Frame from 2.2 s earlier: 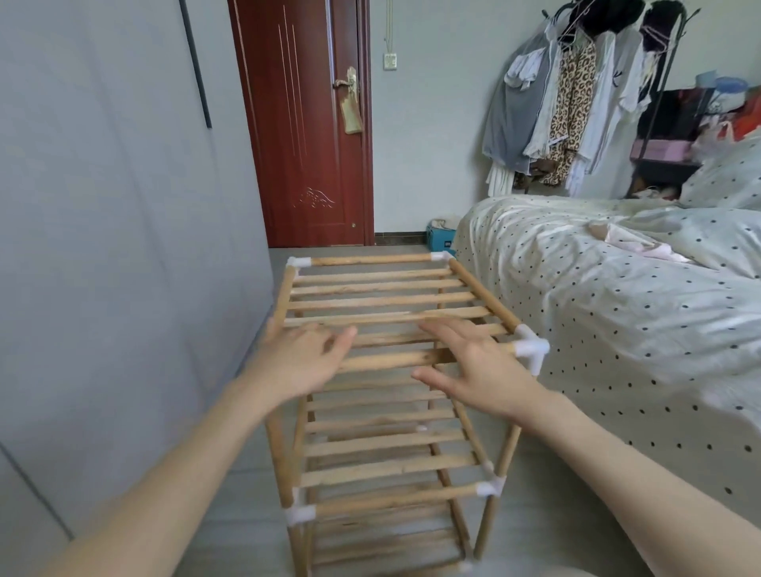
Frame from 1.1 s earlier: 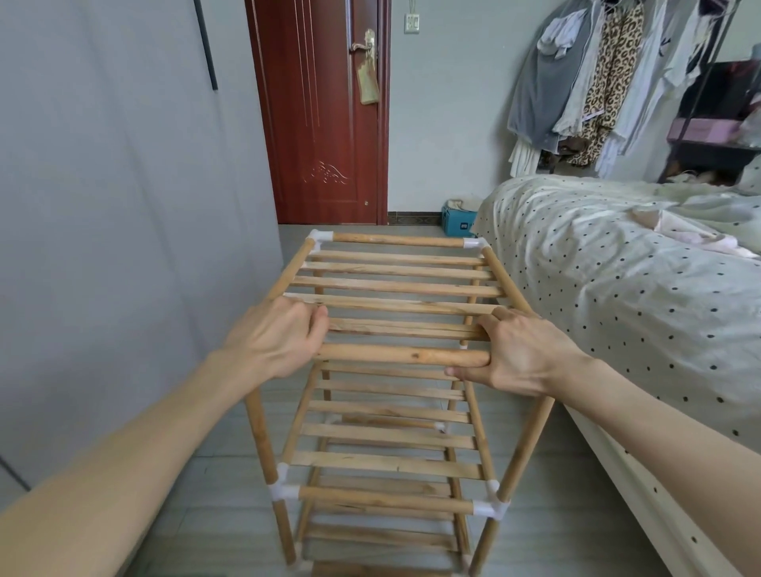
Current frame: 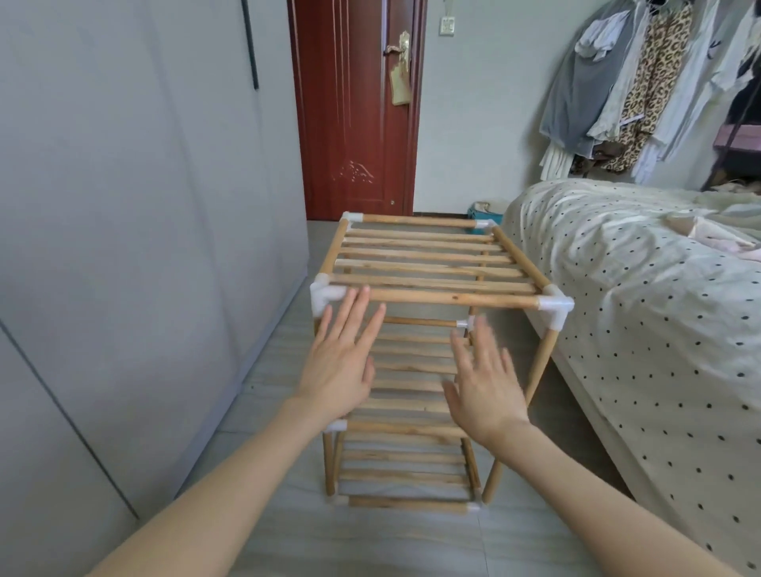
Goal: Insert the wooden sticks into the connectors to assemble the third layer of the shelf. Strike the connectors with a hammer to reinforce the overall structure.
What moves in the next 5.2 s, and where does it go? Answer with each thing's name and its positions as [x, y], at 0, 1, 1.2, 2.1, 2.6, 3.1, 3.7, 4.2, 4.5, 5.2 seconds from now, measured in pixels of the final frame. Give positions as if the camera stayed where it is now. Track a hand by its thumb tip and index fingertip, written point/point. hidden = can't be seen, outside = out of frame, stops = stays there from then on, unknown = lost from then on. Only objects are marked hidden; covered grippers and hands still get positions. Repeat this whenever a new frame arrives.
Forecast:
small teal hammer: hidden [190, 547] [208, 537] [379, 263] [370, 227] [443, 162] [363, 250] [406, 193] [356, 264] [451, 153]
left hand: [368, 354]/[380, 298] [228, 549]/[241, 535] [230, 546]/[253, 536] [275, 345]/[278, 317] [326, 306]/[330, 306] [329, 307]/[329, 303] [329, 309]/[329, 301] [331, 311]/[330, 302] stops
right hand: [442, 376]/[457, 322] [301, 574]/[303, 548] [297, 533]/[288, 554] [393, 296]/[382, 320] [383, 276]/[376, 293] [425, 226]/[419, 250] [389, 274]/[395, 295] [401, 248]/[406, 271] [388, 279]/[394, 294] [438, 226]/[434, 257]

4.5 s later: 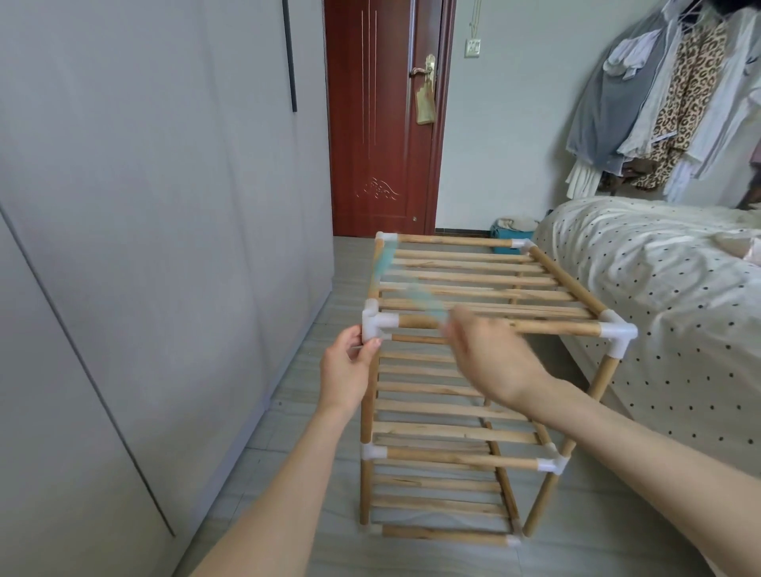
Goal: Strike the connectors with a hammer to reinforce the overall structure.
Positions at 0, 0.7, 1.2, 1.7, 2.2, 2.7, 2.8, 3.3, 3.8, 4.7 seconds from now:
three-tier wooden slat shelf: [461, 387] [461, 387] [461, 387] [461, 387] [461, 387] [461, 387] [461, 387] [461, 387] [436, 396] [442, 391]
small teal hammer: [410, 289] [517, 182] [477, 297] outside [746, 275] [711, 284] outside [713, 281] [585, 285] [463, 282]
left hand: [377, 337]/[374, 325] [376, 338]/[374, 327] [374, 345]/[368, 321] [476, 358]/[496, 298] [470, 378]/[495, 311] [475, 381]/[494, 314] [477, 379]/[495, 315] [481, 387]/[490, 329] [451, 327]/[444, 328] [417, 329]/[423, 315]
right hand: [444, 305]/[448, 320] [501, 254]/[497, 284] [503, 326]/[512, 352] outside outside/[755, 353] [753, 321]/[749, 356] outside/[757, 339] [726, 328]/[723, 357] [605, 327]/[602, 353] [487, 309]/[491, 329]

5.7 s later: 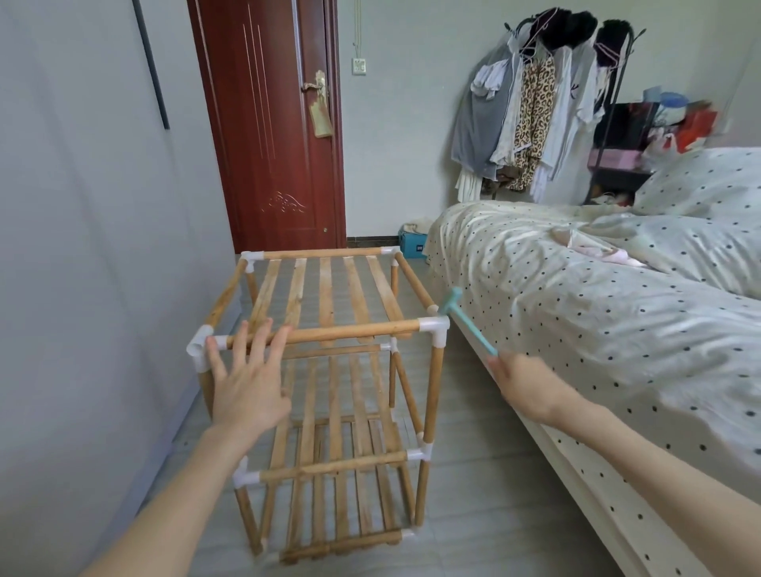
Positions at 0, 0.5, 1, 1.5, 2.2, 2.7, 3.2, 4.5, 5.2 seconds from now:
three-tier wooden slat shelf: [331, 395] [331, 395] [331, 395] [331, 395] [356, 403] [362, 403] [361, 396] stops
small teal hammer: [470, 325] [474, 288] [563, 247] [487, 277] [337, 281] [407, 280] [553, 224] [511, 305] [498, 338]
left hand: [278, 385]/[284, 318] [280, 385]/[286, 320] [283, 383]/[287, 319] [284, 386]/[286, 323] [231, 330]/[236, 302] [303, 344]/[310, 317] [278, 376]/[273, 337] [279, 389]/[274, 336] [279, 391]/[274, 333]
right hand: [493, 336]/[502, 366] [498, 313]/[497, 324] [521, 298]/[517, 328] [486, 313]/[490, 341] [361, 312]/[354, 343] [425, 305]/[419, 326] [558, 275]/[559, 305] [545, 323]/[558, 358] [531, 346]/[535, 372]

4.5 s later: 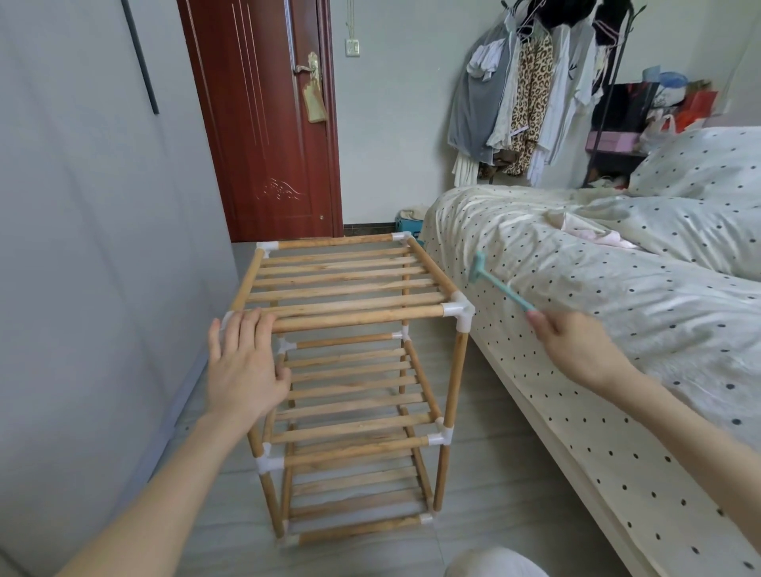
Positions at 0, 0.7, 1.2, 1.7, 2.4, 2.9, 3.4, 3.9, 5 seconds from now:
three-tier wooden slat shelf: [353, 381] [353, 381] [353, 381] [353, 381] [353, 381] [353, 381] [349, 375] [385, 377] [364, 378]
small teal hammer: [501, 285] [488, 318] [547, 305] [471, 449] [519, 451] [497, 423] [442, 383] [457, 388] [497, 439]
left hand: [275, 370]/[269, 319] [275, 372]/[269, 315] [291, 359]/[290, 296] [351, 372]/[359, 306] [356, 371]/[358, 304] [357, 365]/[357, 303] [309, 318]/[299, 292] [393, 335]/[382, 292] [326, 353]/[314, 297]
right hand: [534, 302]/[545, 336] [520, 325]/[524, 350] [544, 337]/[539, 367] [489, 472]/[482, 488] [492, 471]/[485, 480] [485, 444]/[476, 457] [425, 415]/[411, 436] [456, 418]/[444, 437] [493, 464]/[488, 476]

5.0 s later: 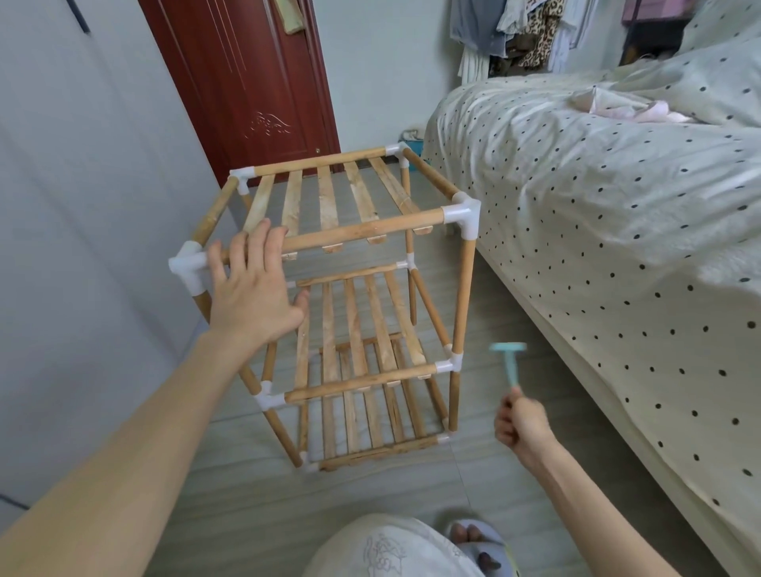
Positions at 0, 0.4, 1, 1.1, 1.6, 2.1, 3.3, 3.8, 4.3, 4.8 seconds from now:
three-tier wooden slat shelf: [351, 312] [351, 312] [351, 312] [351, 312] [351, 312] [329, 309] [316, 304] stops
small teal hammer: [511, 365] [483, 374] [565, 397] [485, 384] [528, 303] [428, 295] [442, 364] [470, 350] [422, 322] [410, 349]
left hand: [304, 289]/[279, 225] [305, 288]/[278, 226] [305, 288]/[278, 229] [304, 289]/[277, 228] [303, 291]/[271, 220] [267, 254]/[254, 220] [318, 279]/[298, 219] stops
right hand: [507, 391]/[502, 404] [497, 393]/[494, 407] [518, 401]/[514, 406] [497, 403]/[497, 415] [512, 325]/[490, 338] [429, 325]/[407, 341] [447, 388]/[441, 391] [457, 379]/[447, 388] [436, 356]/[440, 374] [430, 372]/[434, 386]

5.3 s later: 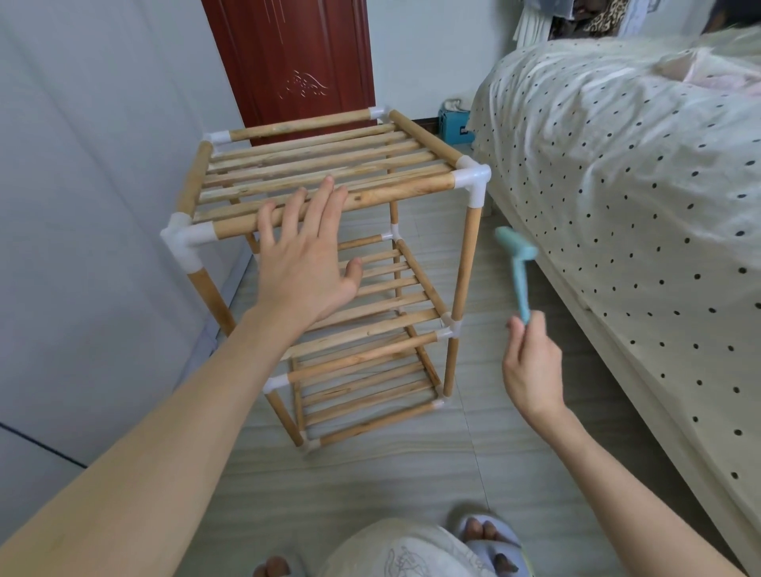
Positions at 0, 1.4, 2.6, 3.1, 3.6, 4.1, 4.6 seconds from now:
three-tier wooden slat shelf: [348, 278] [348, 278] [360, 264] [370, 279] [365, 290] [365, 294] [404, 226]
small teal hammer: [520, 276] [501, 319] [492, 219] [470, 226] [473, 252] [484, 293] outside
left hand: [357, 256]/[339, 186] [346, 356]/[354, 311] [361, 253]/[366, 238] [399, 320]/[399, 318] [423, 352]/[411, 352] [364, 334]/[355, 327] [348, 155]/[353, 155]
right hand: [511, 316]/[515, 332] [493, 350]/[481, 363] [486, 243]/[470, 260] [465, 240]/[463, 254] [479, 271]/[465, 282] [474, 330]/[456, 326] [481, 34]/[469, 60]

